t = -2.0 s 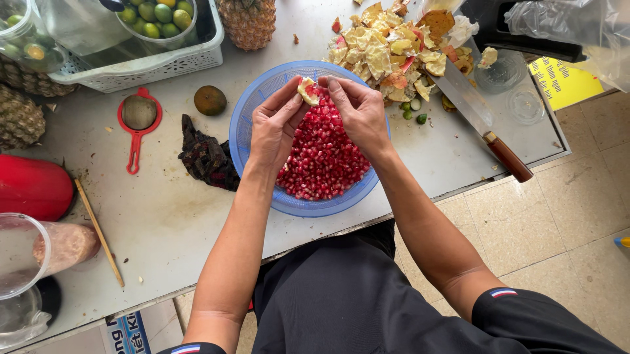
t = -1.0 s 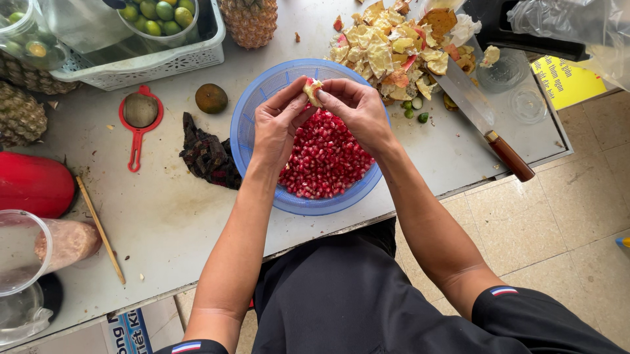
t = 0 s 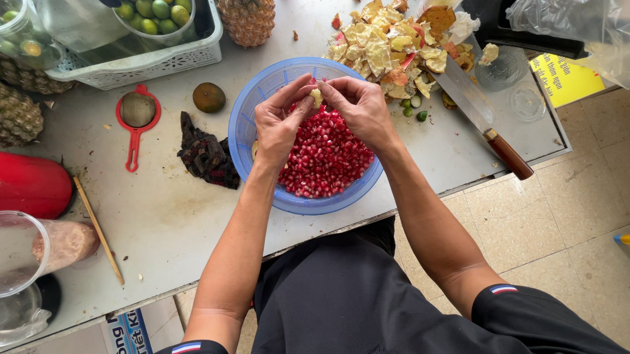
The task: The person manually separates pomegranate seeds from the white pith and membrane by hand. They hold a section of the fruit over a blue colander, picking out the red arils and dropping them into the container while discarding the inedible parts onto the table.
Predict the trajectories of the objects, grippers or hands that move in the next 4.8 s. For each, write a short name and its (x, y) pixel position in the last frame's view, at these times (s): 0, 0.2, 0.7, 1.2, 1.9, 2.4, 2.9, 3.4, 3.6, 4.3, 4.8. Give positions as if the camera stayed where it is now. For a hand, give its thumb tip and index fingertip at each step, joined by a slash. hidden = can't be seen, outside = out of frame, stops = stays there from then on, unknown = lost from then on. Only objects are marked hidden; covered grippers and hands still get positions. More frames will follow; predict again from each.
pomegranate section with red seeds: (256, 149) (256, 149) (256, 149) (256, 149) (256, 149) (268, 157) (279, 122) (302, 104) (304, 104) (305, 95) (309, 98)
left hand: (312, 100)/(308, 75) (312, 101)/(308, 72) (310, 100)/(306, 74) (307, 97)/(302, 70) (289, 79)/(285, 58) (259, 84)/(256, 66) (261, 86)/(269, 86) (288, 78)/(303, 97) (295, 81)/(300, 100) (281, 61)/(295, 88) (266, 60)/(291, 92)
right hand: (326, 88)/(321, 89) (330, 87)/(322, 90) (330, 93)/(322, 87) (329, 98)/(323, 81) (373, 56)/(372, 40) (274, 144)/(270, 133) (290, 103)/(291, 103) (318, 85)/(308, 96) (322, 95)/(311, 99) (318, 98)/(313, 87) (318, 88)/(308, 95)

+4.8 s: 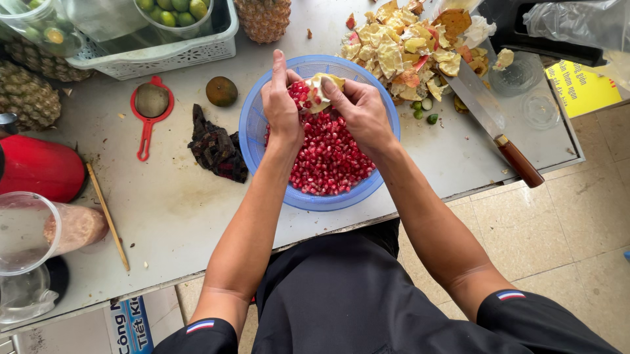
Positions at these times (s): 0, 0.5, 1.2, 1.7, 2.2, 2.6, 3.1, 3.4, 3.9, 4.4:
pomegranate section with red seeds: (316, 93) (323, 86) (322, 90) (328, 91) (330, 93) (327, 88) (324, 82) (328, 81) (335, 86) (341, 85)
left hand: (275, 54)/(298, 88) (308, 62)/(316, 89) (305, 65)/(322, 78) (305, 67)/(318, 82) (316, 75)/(323, 88) (301, 70)/(310, 89) (294, 66)/(299, 74) (306, 69)/(312, 62) (324, 73)/(325, 48) (333, 80)/(329, 56)
right hand: (325, 83)/(315, 91) (341, 76)/(348, 63) (333, 84)/(327, 71) (340, 86)/(329, 70) (336, 92)/(328, 75) (346, 94)/(333, 73) (328, 92)/(332, 81) (334, 85)/(329, 78) (338, 75)/(328, 75) (340, 71)/(339, 67)

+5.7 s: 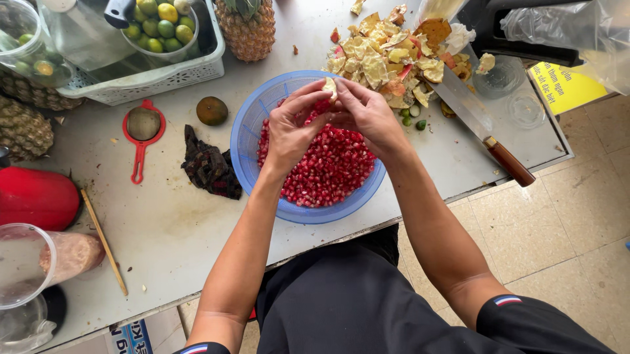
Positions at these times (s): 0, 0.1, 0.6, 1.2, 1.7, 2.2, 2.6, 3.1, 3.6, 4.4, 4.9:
pomegranate section with red seeds: (327, 95) (327, 92) (306, 94) (310, 103) (316, 96) (315, 94) (305, 101) (315, 104) (305, 101) (303, 102) (313, 105)
pale yellow pomegranate rind piece: hidden hidden hidden (312, 89) (323, 81) (325, 73) (340, 74) (367, 42) stops
left hand: (329, 115)/(327, 88) (329, 117)/(322, 82) (291, 78)/(307, 103) (291, 80)/(314, 107) (330, 102)/(327, 87) (323, 96)/(307, 79) (308, 96)/(311, 87) (327, 116)/(315, 92) (303, 111)/(301, 95) (294, 112)/(298, 88) (311, 120)/(308, 89)
right hand: (342, 89)/(332, 80) (341, 90)/(333, 73) (312, 101)/(309, 91) (327, 95)/(318, 98) (338, 88)/(329, 91) (336, 86)/(327, 88) (354, 82)/(344, 80) (348, 85)/(341, 75) (314, 105)/(313, 99) (323, 102)/(319, 95) (325, 94)/(319, 96)

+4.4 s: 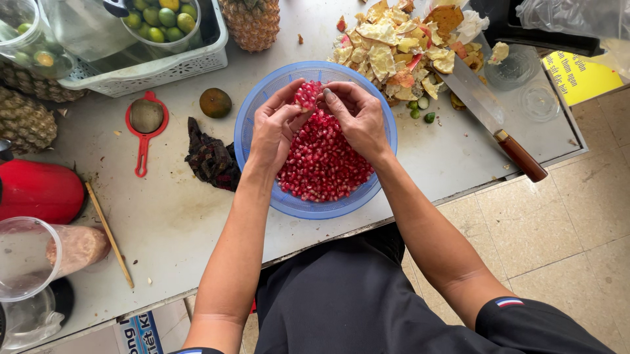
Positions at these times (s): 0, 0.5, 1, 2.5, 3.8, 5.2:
left hand: (299, 106)/(303, 81) (316, 114)/(314, 82) (318, 115)/(314, 82) (316, 113)/(301, 88) (297, 101)/(294, 86) (310, 105)/(308, 92)
right hand: (329, 96)/(325, 88) (331, 87)/(325, 89) (330, 88)/(323, 91) (323, 96)/(318, 93) (318, 103)/(320, 72) (315, 103)/(314, 86)

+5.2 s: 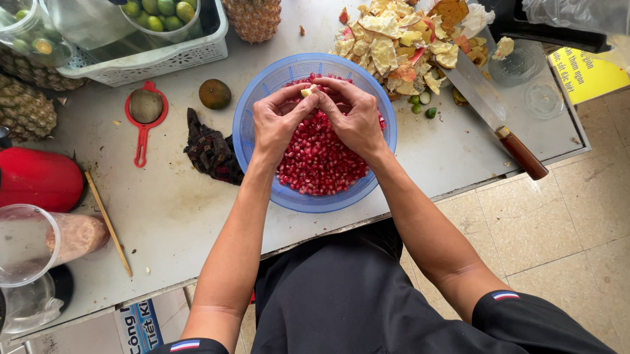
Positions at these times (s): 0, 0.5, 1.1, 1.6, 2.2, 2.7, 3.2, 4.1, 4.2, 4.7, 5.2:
left hand: (312, 99)/(310, 85) (316, 104)/(310, 87) (305, 97)/(306, 81) (303, 96)/(302, 76) (308, 98)/(307, 81) (304, 98)/(307, 81) (299, 95)/(303, 79) (302, 95)/(303, 78) (302, 94)/(304, 77) (264, 73)/(261, 58) (237, 95)/(234, 100)
right hand: (318, 96)/(316, 79) (319, 95)/(317, 85) (330, 86)/(320, 79) (326, 90)/(320, 78) (327, 88)/(319, 84) (327, 89)/(320, 86) (331, 88)/(322, 86) (336, 79)/(321, 76) (334, 81)/(323, 73) (408, 31)/(407, 20) (383, 99)/(376, 100)

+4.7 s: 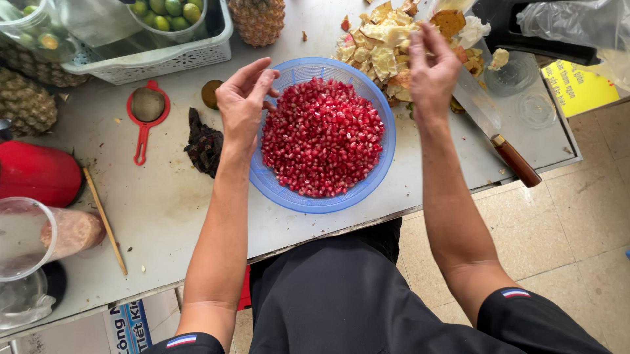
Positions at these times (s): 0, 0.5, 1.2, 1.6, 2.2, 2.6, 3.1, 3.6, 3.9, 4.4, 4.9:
pomegranate chunk with brownish rind: hidden hidden (341, 93) (341, 93) (330, 84) (319, 94) (318, 100) (316, 107) (311, 101) (312, 105) (308, 102)
left hand: (271, 75)/(268, 61) (243, 96)/(240, 101) (240, 111)/(248, 114) (248, 91)/(241, 88) (306, 79)/(322, 84) (308, 81)/(317, 83) (307, 78)/(312, 93) (308, 77)/(316, 96) (314, 79)/(317, 94) (317, 82)/(318, 95) (307, 75)/(311, 90)
right hand: (412, 38)/(412, 28) (386, 103)/(379, 105) (400, 104)/(385, 102) (359, 91)/(366, 79) (338, 89)/(330, 69) (338, 91)/(326, 79) (329, 99)/(324, 96) (338, 102)/(328, 111) (336, 100)/(329, 97) (337, 114)/(328, 104) (327, 125)/(321, 92)

